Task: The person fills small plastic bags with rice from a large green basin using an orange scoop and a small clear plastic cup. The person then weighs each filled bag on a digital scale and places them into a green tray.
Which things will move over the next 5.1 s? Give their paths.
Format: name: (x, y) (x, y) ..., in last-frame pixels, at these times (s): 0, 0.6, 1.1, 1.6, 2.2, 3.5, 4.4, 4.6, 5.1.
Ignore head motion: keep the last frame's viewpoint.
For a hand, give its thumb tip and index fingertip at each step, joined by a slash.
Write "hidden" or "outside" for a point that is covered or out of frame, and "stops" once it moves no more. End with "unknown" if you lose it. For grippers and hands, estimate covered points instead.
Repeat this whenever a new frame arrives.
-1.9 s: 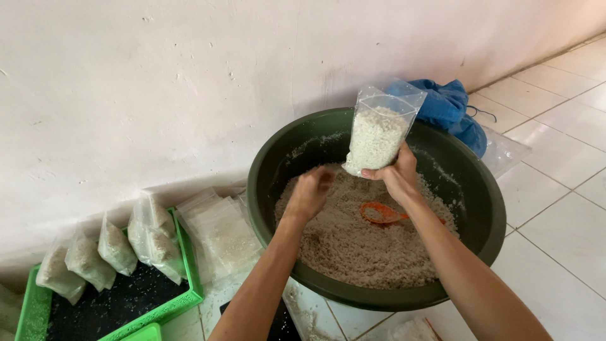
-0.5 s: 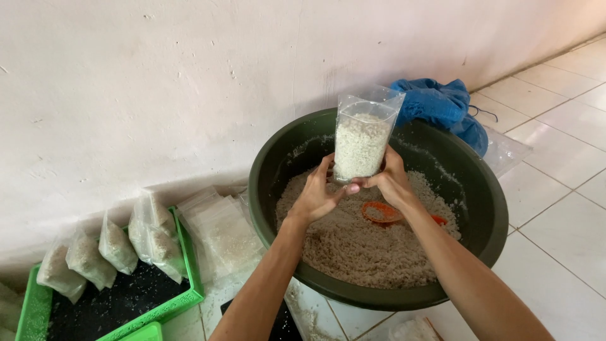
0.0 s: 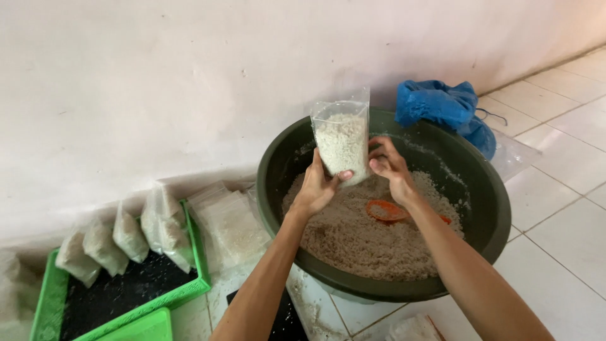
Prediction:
clear plastic bag filled with rice: (342, 141) (232, 194) (236, 285) (246, 310) (241, 312) (233, 311) stops
left hand: (351, 170)/(334, 149) (243, 241)/(221, 207) (245, 318)/(218, 288) outside/(234, 310) outside/(216, 312) (228, 335)/(217, 319) outside/(217, 323) stops
right hand: (368, 157)/(367, 142) (253, 233)/(258, 188) (241, 316)/(255, 274) (260, 335)/(260, 296) (249, 339)/(259, 289) (243, 336)/(252, 293) (272, 325)/(258, 288) (276, 318)/(258, 293) (339, 244)/(305, 205)

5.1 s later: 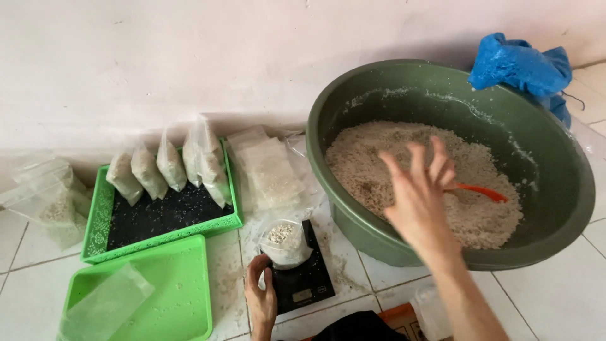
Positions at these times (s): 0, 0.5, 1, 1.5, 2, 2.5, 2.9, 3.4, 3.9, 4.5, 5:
left hand: (268, 271)/(265, 258) (247, 255)/(260, 255) (470, 132)/(441, 110) (511, 119)/(471, 91) (329, 197)/(327, 176) (286, 256)/(273, 226) (279, 242)/(273, 229) (284, 242)/(274, 230) (263, 243)/(259, 247) (292, 258)/(266, 231) (282, 252)/(274, 234)
right hand: (407, 198)/(380, 152) (378, 208)/(377, 171) (524, 150)/(464, 105) (564, 143)/(529, 113) (347, 253)/(340, 240) (279, 257)/(287, 223) (282, 249)/(286, 221) (286, 244)/(290, 222) (284, 245)/(285, 219) (287, 240)/(290, 223) (279, 258)/(281, 225)

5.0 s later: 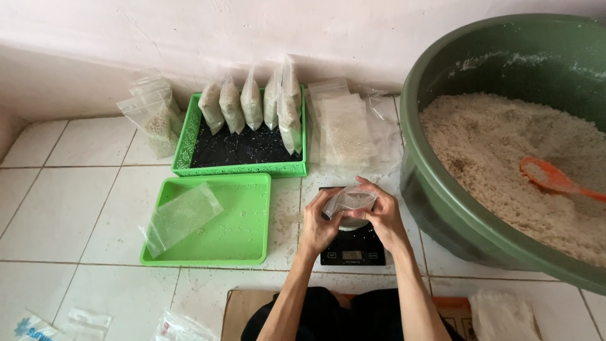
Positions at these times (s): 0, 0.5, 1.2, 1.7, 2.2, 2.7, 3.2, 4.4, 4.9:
left hand: (349, 211)/(346, 192) (347, 205)/(345, 198) (342, 208)/(339, 204) (338, 201)/(336, 203) (340, 203)/(335, 201) (326, 199)/(326, 202) (330, 206)/(334, 206) (337, 213)/(344, 206) (328, 202)/(332, 204)
right hand: (345, 216)/(353, 184) (347, 207)/(352, 192) (345, 201)/(349, 201) (350, 199)/(356, 200) (357, 197)/(365, 201) (372, 201)/(367, 204) (353, 200)/(355, 204) (351, 201)/(352, 209) (365, 197)/(370, 202)

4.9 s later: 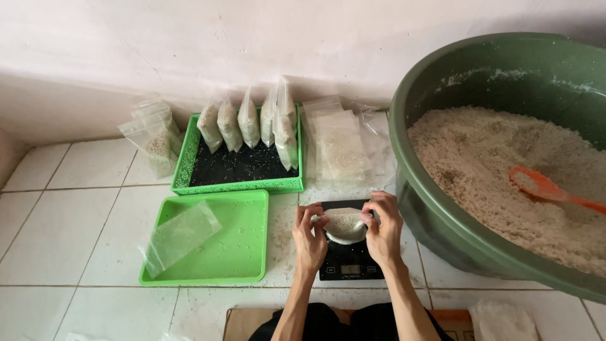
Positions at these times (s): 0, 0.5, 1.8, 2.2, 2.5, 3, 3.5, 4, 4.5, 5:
clear plastic bag filled with rice: (345, 225) (343, 226) (340, 226) (345, 227) (332, 222) (239, 155) (260, 138) (264, 143) stops
left hand: (322, 216)/(326, 217) (339, 218)/(336, 217) (335, 226)/(333, 220) (353, 243)/(333, 211) (342, 235)/(328, 231) (255, 159)/(226, 156) (264, 165)/(251, 152) (299, 168)/(296, 167) (331, 179)/(329, 181) (330, 169)/(330, 169)
right hand: (357, 209)/(362, 214) (351, 211)/(350, 220) (339, 214)/(344, 222) (370, 235)/(377, 217) (368, 228)/(378, 221) (367, 251)/(360, 238) (370, 249)/(362, 243) (366, 252)/(359, 244) (366, 247)/(360, 242) (366, 253)/(358, 244)

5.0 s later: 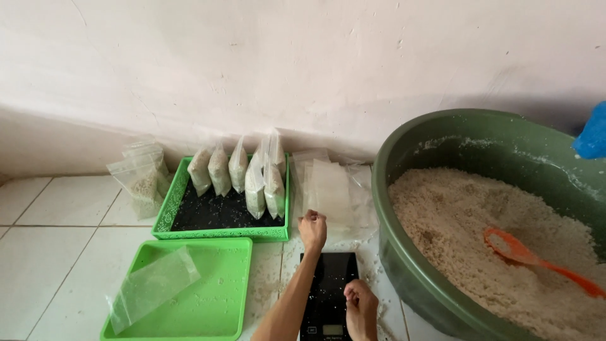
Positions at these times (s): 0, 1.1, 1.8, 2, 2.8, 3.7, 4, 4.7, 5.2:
clear plastic zip bag: (328, 192) (334, 281) (340, 278) (345, 281) (471, 167) (481, 176) (484, 181) (471, 186) (467, 186)
orange plastic scoop: (525, 253) (525, 253) (525, 253) (525, 253) (525, 253) (520, 204) (509, 208) (535, 203) (568, 191)
left hand: (319, 216)/(320, 216) (362, 321)/(317, 235) (359, 293)/(334, 264) (359, 294)/(336, 273) (474, 196)/(542, 160) (468, 195)/(504, 160) (478, 197)/(506, 164) (492, 209)/(498, 164) (496, 206)/(501, 157)
right hand: (352, 308)/(344, 297) (348, 299)/(336, 284) (362, 292)/(354, 275) (359, 284)/(353, 282) (566, 233)/(559, 231) (543, 204)/(547, 208) (523, 214)/(533, 212) (563, 196)/(571, 206) outside

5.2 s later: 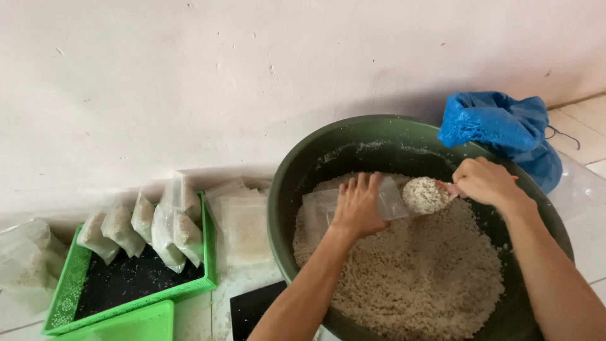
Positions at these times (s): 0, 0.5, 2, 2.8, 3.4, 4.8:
clear plastic zip bag: (355, 204) (361, 198) (372, 185) (374, 188) (372, 184) (370, 184)
orange plastic scoop: (436, 193) (399, 182) (437, 261) (428, 152) (477, 118) (443, 189)
left hand: (381, 220)/(376, 172) (397, 215)/(374, 164) (377, 208)/(366, 150) (388, 210)/(364, 156) (379, 205)/(359, 157) (372, 205)/(356, 153)
right hand: (466, 191)/(469, 199) (404, 169)/(416, 170) (447, 263)/(452, 260) (459, 140)/(469, 155) (441, 142)/(444, 150) (487, 185)/(481, 197)

